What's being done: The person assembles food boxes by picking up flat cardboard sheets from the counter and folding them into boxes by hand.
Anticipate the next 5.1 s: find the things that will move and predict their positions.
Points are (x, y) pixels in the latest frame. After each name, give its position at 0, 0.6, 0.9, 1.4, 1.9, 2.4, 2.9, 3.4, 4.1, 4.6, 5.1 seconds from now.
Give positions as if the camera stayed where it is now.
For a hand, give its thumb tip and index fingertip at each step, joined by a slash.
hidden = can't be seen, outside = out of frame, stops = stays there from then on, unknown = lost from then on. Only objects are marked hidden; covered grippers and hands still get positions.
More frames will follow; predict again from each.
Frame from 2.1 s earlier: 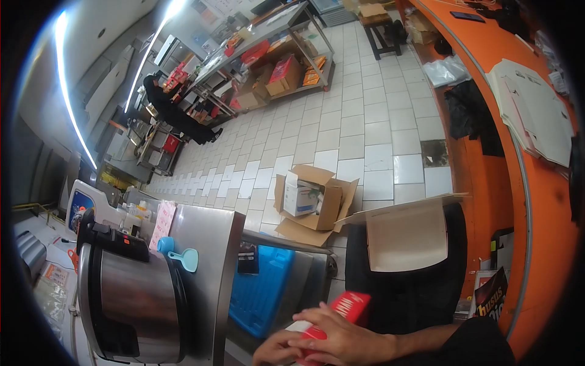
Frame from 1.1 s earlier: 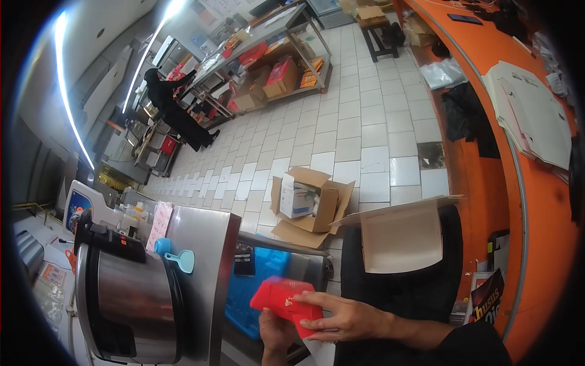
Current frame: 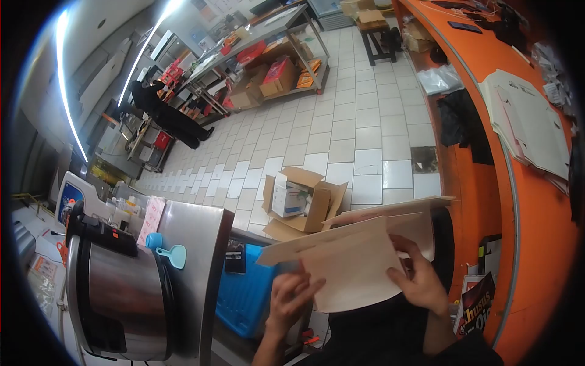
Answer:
red and cream cardboard food box: (411, 220) (411, 220) (411, 220) (411, 220) (411, 220) (411, 220) (411, 220) (391, 237) (391, 242) (388, 231) (393, 236)
red and cream cardboard food box: (352, 264) (384, 240) (385, 247) (389, 246) (388, 247) (391, 245) (389, 247) (391, 233) (391, 235) (385, 206) (395, 204)
left hand: (309, 289)/(320, 279) (352, 256)/(350, 249) (355, 267)/(351, 259) (353, 262)/(352, 255) (353, 256)/(349, 244) (357, 234)/(354, 227) (355, 236)/(356, 231) (354, 223)/(351, 219) (366, 271)/(375, 258) (360, 241)/(369, 236) (357, 230)/(360, 215)
right hand: (389, 272)/(395, 237) (433, 250)/(438, 237) (432, 258)/(439, 243) (438, 243)/(438, 233) (438, 220)/(437, 217) (439, 216)/(438, 211) (441, 219)/(439, 216) (435, 208)/(435, 205) (429, 257)/(431, 235) (426, 238)/(427, 214) (433, 231)/(436, 208)

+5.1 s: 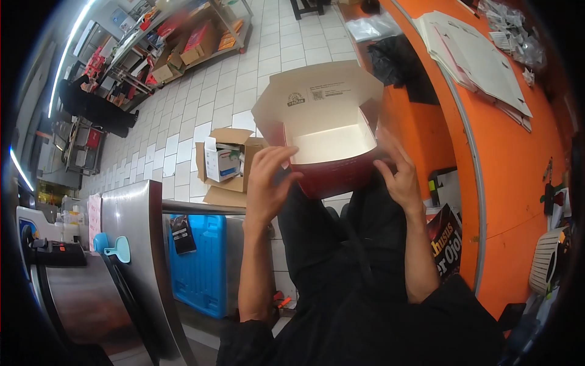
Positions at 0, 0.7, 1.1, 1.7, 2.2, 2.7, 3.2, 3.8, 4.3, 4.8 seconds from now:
left hand: (291, 170)/(290, 152) (285, 160)/(288, 145) (282, 124)/(285, 134) (283, 126)/(287, 137) (284, 127)/(284, 138) (306, 176)/(306, 163) (303, 175)/(303, 166) (279, 175)/(279, 163) (288, 192)/(287, 181) (304, 166)/(297, 148)
right hand: (378, 160)/(376, 135) (376, 133)/(371, 132) (369, 106)/(361, 110) (361, 105)/(365, 106) (361, 116)/(369, 117) (371, 152)/(367, 141) (371, 148)/(372, 147) (450, 50)/(468, 45) (456, 42)/(460, 42) (472, 41)/(473, 42)

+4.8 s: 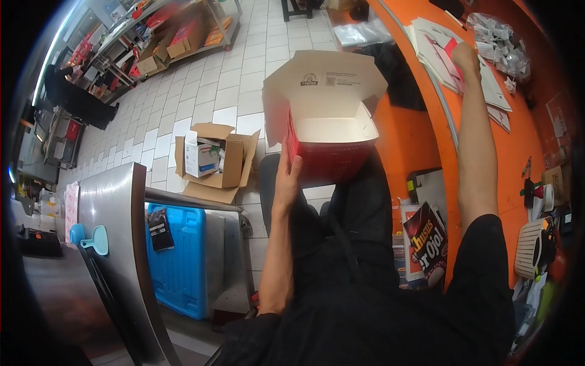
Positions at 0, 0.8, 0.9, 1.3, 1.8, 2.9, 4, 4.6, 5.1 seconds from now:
red and cream cardboard food box: (329, 154) (327, 165) (327, 166) (325, 157) stops
red and cream cardboard food box: (329, 115) (323, 133) (323, 132) (321, 127) stops
red and cream cardboard food box: (462, 62) (484, 22) (477, 12) (390, 24) (149, 217) (239, 196) (248, 193) (251, 273) (251, 221)
left hand: (294, 155)/(285, 139) (295, 180)/(287, 164) (295, 179)/(287, 166) (280, 183)/(259, 160) (177, 253)/(167, 244) (204, 229)/(209, 208) (272, 258)/(257, 234) (278, 311)/(263, 287) (246, 282)/(245, 280)
right hand: (457, 50)/(458, 51) (506, 11)/(505, 13) unknown

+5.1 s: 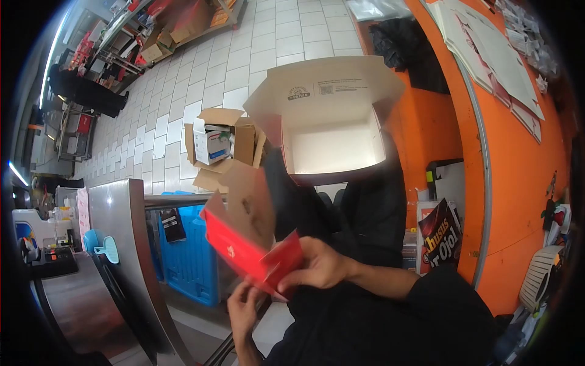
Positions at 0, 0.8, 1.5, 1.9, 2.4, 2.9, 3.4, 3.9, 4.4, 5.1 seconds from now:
red and cream cardboard food box: (251, 233) (239, 259) (273, 285) (216, 249) (234, 252) (226, 253) (231, 241) (257, 191) (350, 106) (321, 122)
left hand: (249, 288)/(250, 283) (233, 301)/(226, 291) (276, 330)/(280, 317) (198, 291)/(198, 269) (208, 272)/(215, 250) (205, 273)/(217, 245) (237, 268)/(243, 247) (254, 268)/(258, 259) (283, 135)/(284, 121) (273, 150)/(263, 130)
right hand: (287, 295)/(265, 263) (273, 290)/(255, 297) (267, 323)/(255, 311) (261, 328)/(231, 318) (268, 297)/(261, 287) (259, 287)/(246, 263) (265, 274)/(258, 260) (393, 221)/(366, 161) (409, 136)/(417, 127) (386, 137)/(388, 125)

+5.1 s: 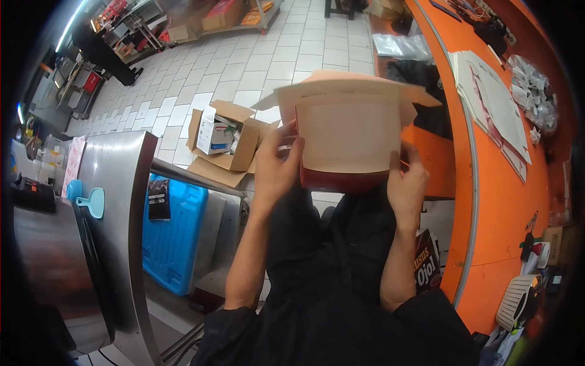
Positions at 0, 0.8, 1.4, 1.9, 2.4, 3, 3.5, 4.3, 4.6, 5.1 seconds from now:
red and cream cardboard food box: (346, 181) (346, 181) (329, 179) (303, 172) (302, 171) (333, 176) (339, 183) (349, 183) (360, 185) (366, 190)
red and cream cardboard box blank: hidden hidden hidden hidden hidden hidden hidden hidden (517, 125) (495, 102)
left hand: (301, 140)/(296, 121) (306, 145)/(297, 126) (287, 112)/(279, 99) (297, 111)/(297, 108) (296, 110)/(297, 108) (300, 116)/(300, 106) (305, 118)/(292, 100) (321, 179)/(329, 170) (332, 179)/(338, 175) (340, 178)/(349, 172)
right hand: (398, 150)/(400, 142) (391, 121)/(392, 119) (385, 125)/(391, 123) (316, 106)/(328, 111) (304, 116)/(317, 124) (393, 120)/(391, 125) (387, 129)/(384, 131) (385, 153)/(384, 148) (457, 111)/(459, 105) (494, 95)/(497, 96)

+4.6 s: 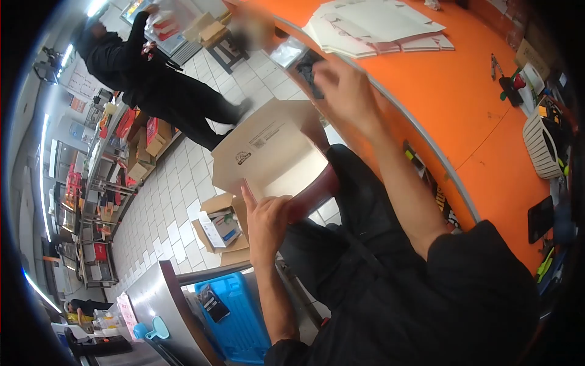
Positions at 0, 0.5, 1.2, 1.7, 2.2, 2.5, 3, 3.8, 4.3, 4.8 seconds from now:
red and cream cardboard food box: (306, 194) (305, 196) (284, 202) stops
red and cream cardboard box blank: (375, 23) (361, 24) (356, 76) (380, 91) (306, 63) (238, 227) (178, 295) (197, 268) (244, 271) (278, 314)
left hand: (287, 206)/(288, 199) (283, 204)/(285, 194) (285, 193)/(287, 176) (356, 126)/(356, 113) (302, 140)/(296, 136) (217, 252)/(214, 232) (203, 324)/(189, 309) (242, 290)/(241, 268) (308, 301)/(292, 284) (325, 324)/(315, 313)
right hand: (319, 76)/(320, 68) (354, 19)/(360, 16) (330, 77)/(353, 48) (400, 96)/(422, 80) (405, 99)/(432, 69) (295, 239)/(279, 226) (266, 319)/(231, 308) (259, 290)/(235, 281) (268, 281)/(241, 277) (307, 319)/(300, 326)

